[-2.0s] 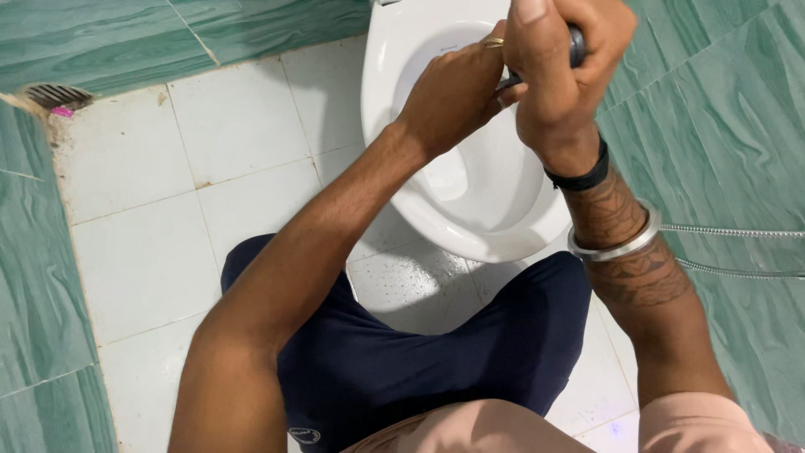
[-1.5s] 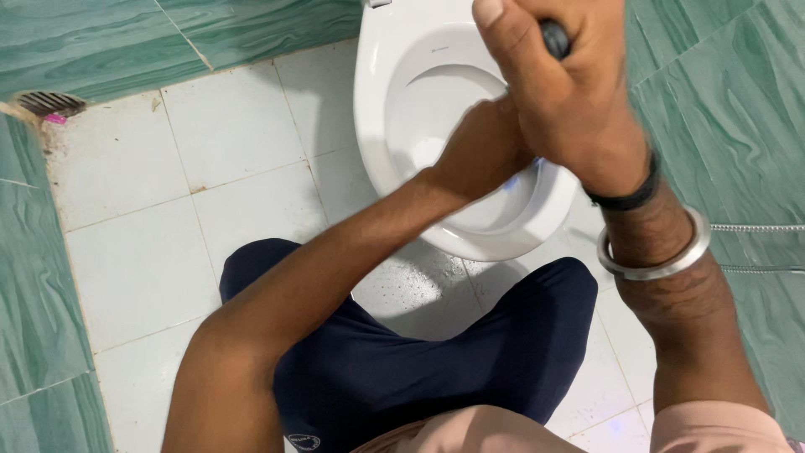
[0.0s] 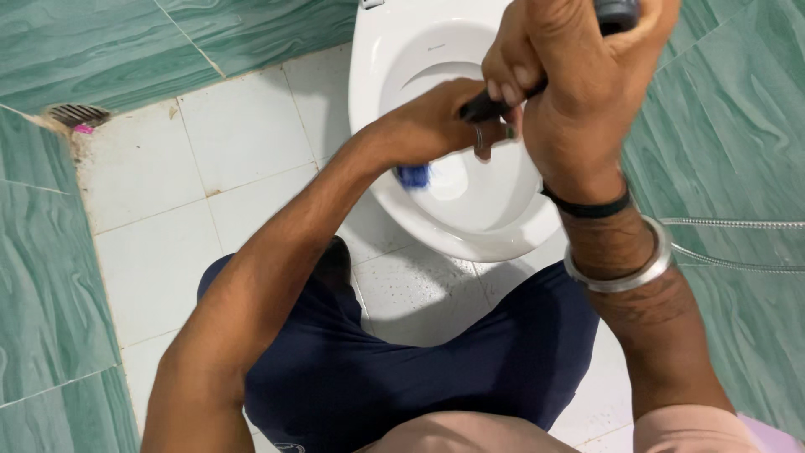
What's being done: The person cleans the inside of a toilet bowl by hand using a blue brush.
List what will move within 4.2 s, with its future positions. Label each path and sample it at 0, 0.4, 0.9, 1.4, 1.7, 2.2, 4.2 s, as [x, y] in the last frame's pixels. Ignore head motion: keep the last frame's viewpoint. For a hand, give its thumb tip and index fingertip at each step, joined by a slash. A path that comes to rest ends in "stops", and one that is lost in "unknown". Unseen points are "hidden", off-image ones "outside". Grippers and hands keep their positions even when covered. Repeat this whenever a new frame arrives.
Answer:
toilet brush with blue bristles and black handle: [473, 111] [472, 117] [477, 93] [492, 163] [479, 65] [522, 28] [488, 45]
left hand: [502, 136]/[504, 133] [494, 137]/[490, 119] [504, 121]/[492, 105] [511, 174]/[505, 168] [473, 93]/[468, 83] [514, 63]/[512, 35] [503, 73]/[498, 51]
right hand: outside/[521, 48] outside/[479, 52] [552, 19]/[524, 64] [465, 127]/[501, 156] [491, 6]/[476, 43] outside outside/[517, 10]

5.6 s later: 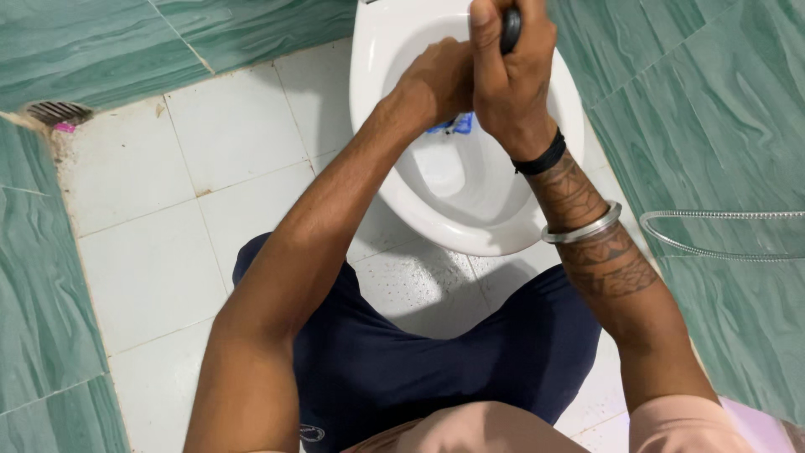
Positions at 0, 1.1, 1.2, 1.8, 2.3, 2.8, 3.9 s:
toilet brush with blue bristles and black handle: [478, 86] [480, 123] [473, 120] [514, 162] [506, 150] [489, 131] [479, 91]
left hand: [488, 92]/[478, 87] [483, 138]/[471, 134] [475, 132]/[465, 127] [511, 162]/[498, 160] [483, 160]/[483, 151] [488, 157]/[478, 148] [508, 150]/[512, 131]
right hand: [493, 2]/[497, 31] [495, 65]/[494, 84] [484, 63]/[485, 84] [508, 107]/[519, 132] [482, 117]/[492, 142] [486, 127]/[488, 137] [539, 73]/[525, 80]

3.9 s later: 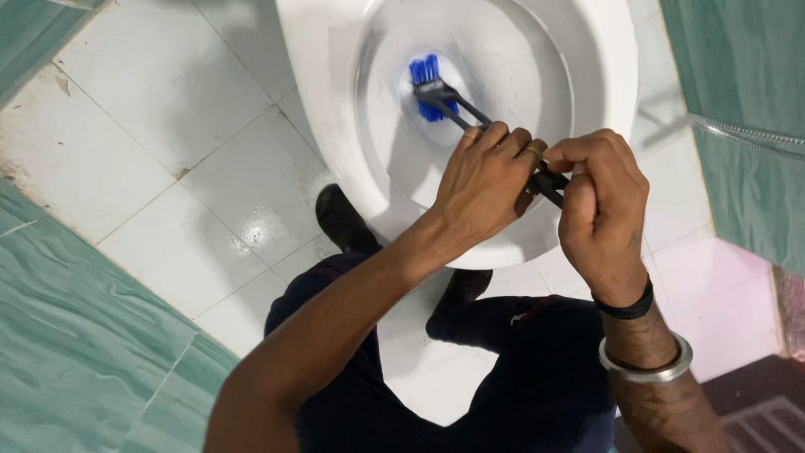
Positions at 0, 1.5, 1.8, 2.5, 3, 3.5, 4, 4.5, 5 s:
toilet brush with blue bristles and black handle: [488, 132] [494, 126] [554, 200] [424, 126] [549, 261] [578, 215] [590, 168] [514, 66] [508, 84]
left hand: [529, 187]/[533, 158] [563, 252]/[532, 223] [559, 261]/[567, 259] [450, 257]/[449, 256] [543, 324]/[558, 333] [567, 343]/[547, 333] [611, 298]/[593, 297] [531, 142]/[540, 161] [523, 208]/[506, 197]
right hand: [574, 167]/[554, 161] [605, 339]/[581, 267] [603, 357]/[607, 269] [459, 397]/[486, 265] [647, 444]/[625, 338] [627, 416]/[644, 363] [633, 406]/[639, 349] [542, 239]/[577, 169] [527, 277]/[568, 214]

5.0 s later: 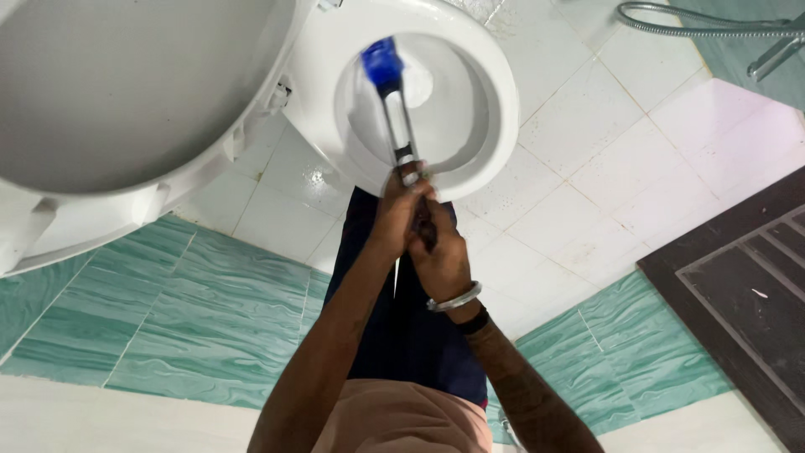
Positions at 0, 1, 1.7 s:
toilet brush with blue bristles and black handle: [401, 136] [456, 160] [410, 137]
left hand: [430, 185]/[429, 173] [477, 191]/[458, 179] [420, 161]/[437, 162]
right hand: [417, 228]/[429, 198] [466, 221]/[465, 206] [427, 195]/[428, 156]

